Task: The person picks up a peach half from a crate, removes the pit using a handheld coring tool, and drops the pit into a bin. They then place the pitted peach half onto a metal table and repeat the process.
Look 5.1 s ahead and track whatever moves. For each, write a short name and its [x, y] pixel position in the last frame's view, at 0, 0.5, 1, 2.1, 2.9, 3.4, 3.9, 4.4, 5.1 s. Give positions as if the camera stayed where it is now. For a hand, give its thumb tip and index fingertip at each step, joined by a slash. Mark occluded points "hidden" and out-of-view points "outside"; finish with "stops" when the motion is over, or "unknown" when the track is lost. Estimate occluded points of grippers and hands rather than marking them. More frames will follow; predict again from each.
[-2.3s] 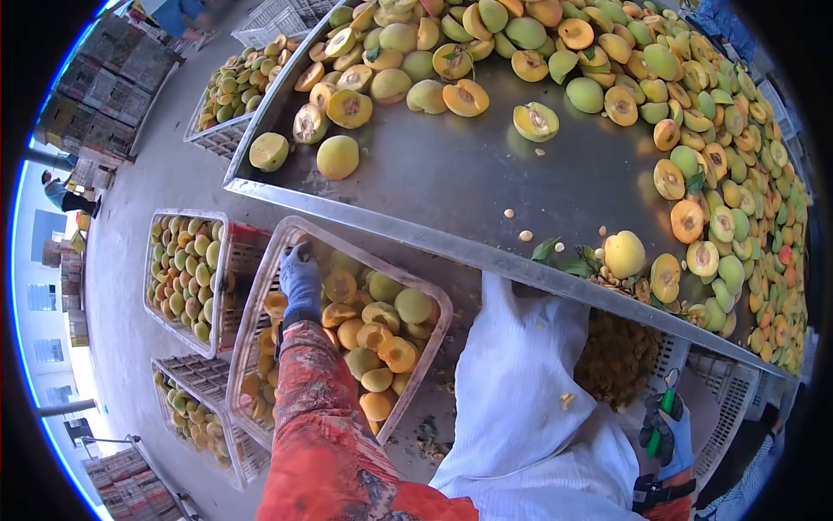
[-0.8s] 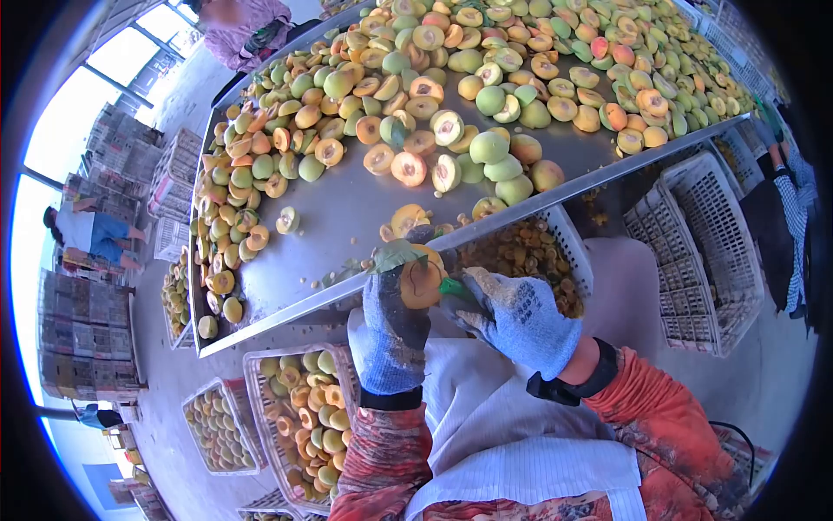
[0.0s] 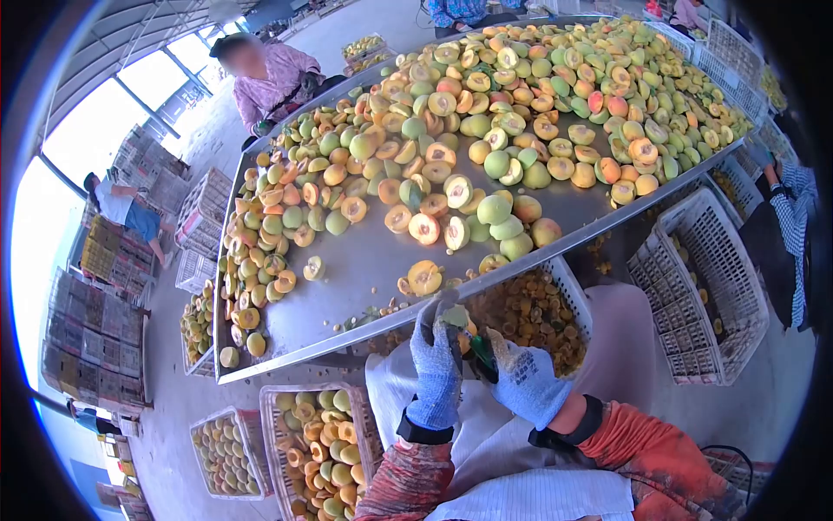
green-handled coring tool: [479, 346] [490, 353] [485, 346] [528, 330] [500, 355] [513, 348] [562, 318] [515, 341] [470, 365]
yellow peach half: [458, 332] [464, 332] [454, 322] [413, 333] [285, 402] hidden hidden hidden hidden
yellow peach half: [424, 277] [424, 277] [424, 277] [424, 277] [424, 277] [424, 277] [438, 272] [396, 309] [447, 350]
left hand: [440, 312]/[443, 297] [447, 306]/[454, 298] [430, 303]/[448, 296] [371, 312]/[414, 305] [293, 404]/[286, 401] [284, 367]/[275, 355] [439, 281]/[428, 257] [382, 290]/[409, 280] [420, 325]/[437, 316]
right hand: [480, 367]/[488, 332] [487, 382]/[483, 354] [488, 371]/[482, 339] [531, 347]/[533, 325] [496, 372]/[499, 353] [510, 365]/[518, 340] [565, 299]/[539, 312] [510, 360]/[514, 349] [491, 384]/[482, 349]

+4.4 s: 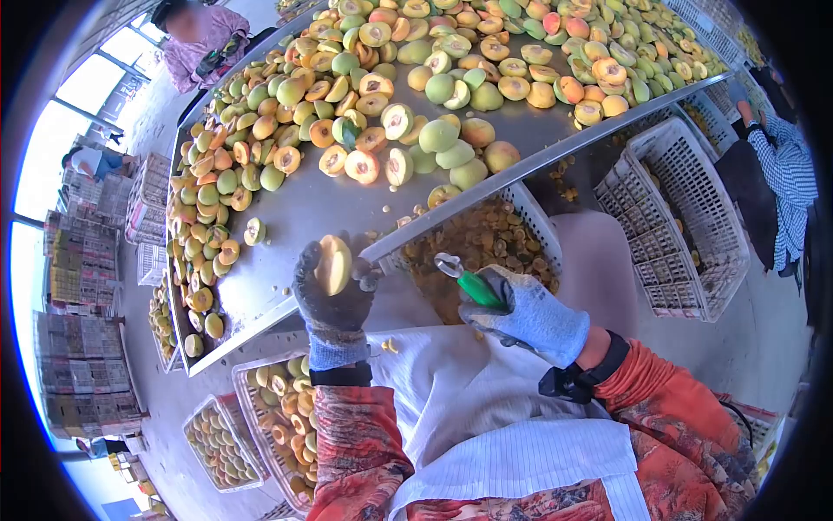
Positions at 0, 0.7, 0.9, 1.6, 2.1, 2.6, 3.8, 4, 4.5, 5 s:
green-handled coring tool: [475, 287] [425, 320] [432, 321] [440, 298] [432, 325] [500, 279] [504, 251] [521, 245] [464, 275] [435, 317]
yellow peach half: [333, 264] [396, 305] [401, 299] [407, 290] [404, 298] [398, 279] hidden hidden hidden hidden
pale green peach half: [398, 167] [398, 167] [398, 167] [398, 167] [398, 167] [398, 167] [398, 167] [398, 167] [385, 259] [396, 322]
left hand: [311, 245]/[342, 229] [356, 281]/[378, 266] [360, 276]/[378, 263] [365, 269]/[392, 248] [370, 269]/[386, 257] [375, 254]/[388, 241] [343, 205]/[339, 182] [402, 178]/[392, 140] [379, 255]/[393, 230] [382, 312]/[387, 287]
right hand: [471, 311]/[476, 295] [453, 339]/[437, 300] [446, 345]/[437, 303] [470, 309]/[453, 277] [431, 357]/[430, 336] [499, 317]/[473, 305] [494, 258]/[482, 250] [514, 257]/[499, 250] [470, 295]/[468, 259] [464, 327]/[448, 292]

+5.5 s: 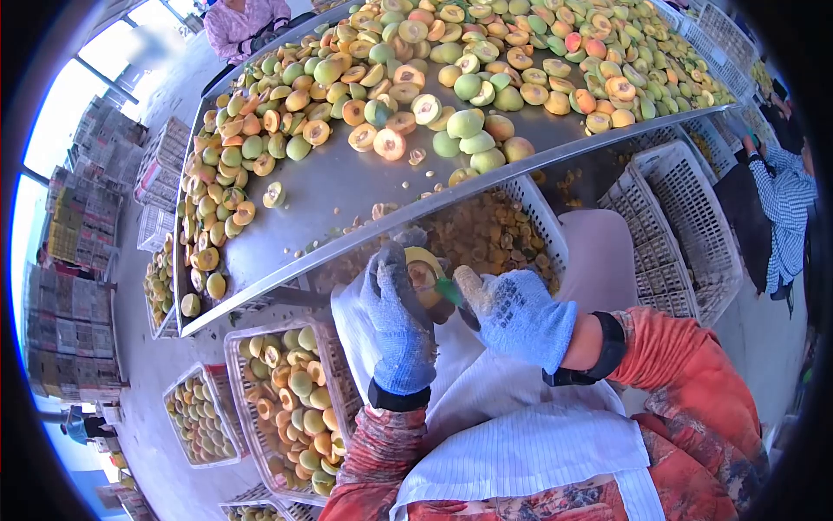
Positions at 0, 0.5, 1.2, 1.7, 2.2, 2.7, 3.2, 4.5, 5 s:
green-handled coring tool: [449, 290] [460, 289] [462, 292] [462, 278] [456, 263] [459, 316] [462, 282] [470, 282] [509, 235]
pale green peach half: [422, 275] [443, 272] [447, 280] [438, 266] [437, 254] [429, 297] [443, 266] [463, 251] [439, 199]
left hand: [404, 258]/[409, 243] [423, 256]/[423, 244] [418, 259]/[425, 248] [414, 250]/[423, 232] [401, 244]/[410, 212] [406, 267]/[411, 255] [429, 245]/[431, 223] [455, 221]/[464, 218] [409, 171]/[430, 164]
right hand: [474, 312]/[463, 270] [482, 303]/[471, 271] [474, 315]/[469, 286] [481, 302]/[472, 271] [479, 279]/[469, 245] [470, 348]/[467, 326] [478, 307]/[476, 265] [485, 326]/[481, 299] [513, 259]/[519, 227]

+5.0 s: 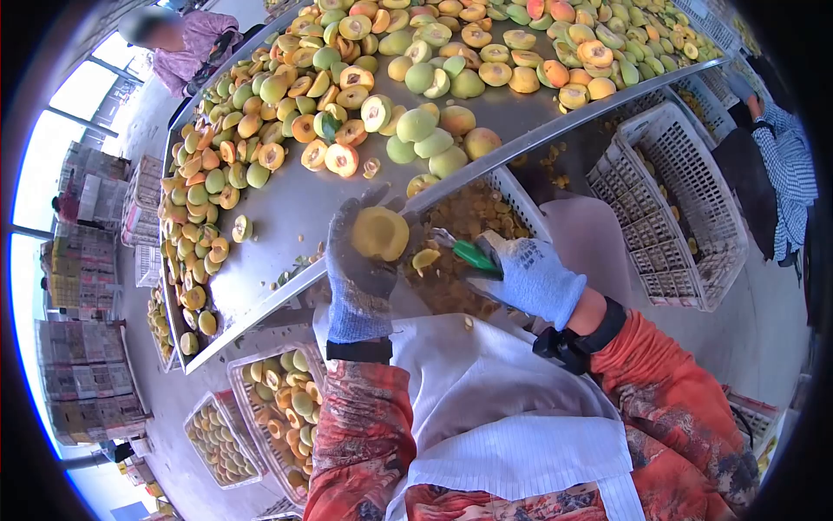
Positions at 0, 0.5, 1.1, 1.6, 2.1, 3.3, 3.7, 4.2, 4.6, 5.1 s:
green-handled coring tool: [471, 254] [403, 317] [367, 377] [409, 308] [447, 276] [391, 293] [413, 291] [436, 284] [458, 293] [482, 280]
pale green peach half: [380, 233] [380, 266] [315, 344] [359, 499] hidden hidden hidden hidden hidden hidden
pinkish-orange peach half: [341, 159] [341, 159] [341, 159] [341, 159] [341, 159] [362, 288] [380, 280] [405, 270] [427, 265] [290, 354]
left hand: [341, 208]/[368, 190] [365, 253]/[360, 232] [321, 339]/[292, 319] [359, 499]/[353, 496] [266, 366]/[264, 362] [335, 281]/[340, 254] [331, 257]/[357, 243] [364, 245]/[375, 231] [397, 234]/[404, 219] [279, 362]/[281, 334]
right hand: [478, 281]/[482, 243] [401, 350]/[415, 325] [375, 403]/[369, 379] [406, 324]/[404, 303] [446, 303]/[442, 284] [425, 307]/[402, 266] [433, 308]/[417, 274] [460, 297]/[442, 260] [463, 338]/[450, 318] [474, 296]/[474, 285]

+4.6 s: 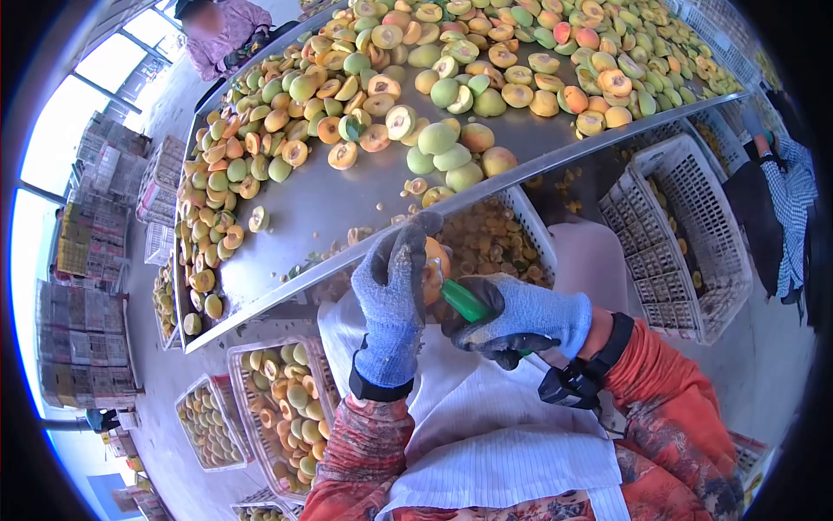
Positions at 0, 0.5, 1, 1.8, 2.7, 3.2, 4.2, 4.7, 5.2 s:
green-handled coring tool: [461, 300] [485, 291] [426, 309] [436, 293] [445, 274] [386, 307] [399, 334] [393, 344] [397, 334]
pinkish-orange peach half: [435, 271] [290, 346] [266, 488] hidden hidden hidden hidden hidden hidden
orange peach half: [342, 155] [342, 155] [342, 155] [342, 155] [332, 218] [353, 302] [362, 297] hidden hidden
left hand: [410, 239]/[417, 226] [282, 349]/[287, 323] [269, 485]/[257, 490] [256, 415]/[249, 409] [325, 213]/[332, 203] [318, 295]/[338, 276] [351, 297]/[346, 282] [341, 309]/[330, 295] [347, 311]/[349, 299]
right hand: [461, 341]/[451, 322] [476, 306]/[477, 296] [422, 318]/[424, 308] [430, 317]/[436, 295] [438, 298]/[447, 270] [404, 326]/[397, 290] [391, 352]/[389, 326] [393, 373]/[382, 345] [402, 360]/[393, 339]

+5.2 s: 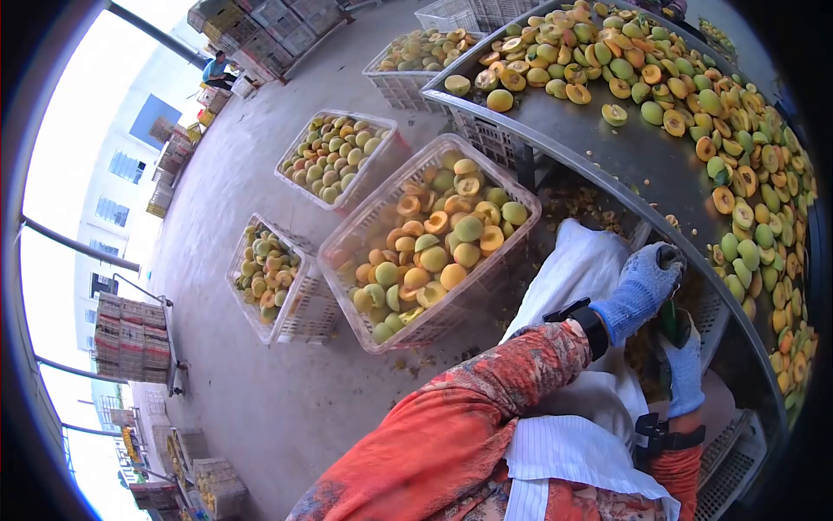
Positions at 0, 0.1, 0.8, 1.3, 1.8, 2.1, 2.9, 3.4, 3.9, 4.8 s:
green-handled coring tool: [669, 317] [667, 328] [668, 326] [680, 335] [697, 333] [729, 316] [685, 342] [695, 348] [701, 343] [701, 361]
orange peach half: hidden hidden hidden hidden [705, 303] [682, 276] hidden hidden hidden hidden
orange peach half: [724, 201] [724, 201] [724, 201] [724, 201] [724, 201] [724, 201] [724, 201] [724, 201] [703, 217] [709, 312]
left hand: [676, 268]/[678, 262] [679, 274]/[677, 262] [684, 274]/[682, 268] [701, 289]/[702, 289] [726, 278]/[725, 291] [688, 230]/[697, 250] [437, 243]/[430, 230] [722, 188]/[738, 181] [708, 214]/[709, 203] [714, 285]/[714, 295]
right hand: [649, 332]/[660, 315] [648, 339]/[659, 326] [647, 349]/[655, 322] [663, 356]/[667, 334] [687, 352]/[681, 344] [711, 343]/[708, 335] [673, 346]/[683, 352] [687, 363]/[692, 356] [689, 363]/[692, 355] [690, 371]/[702, 368]

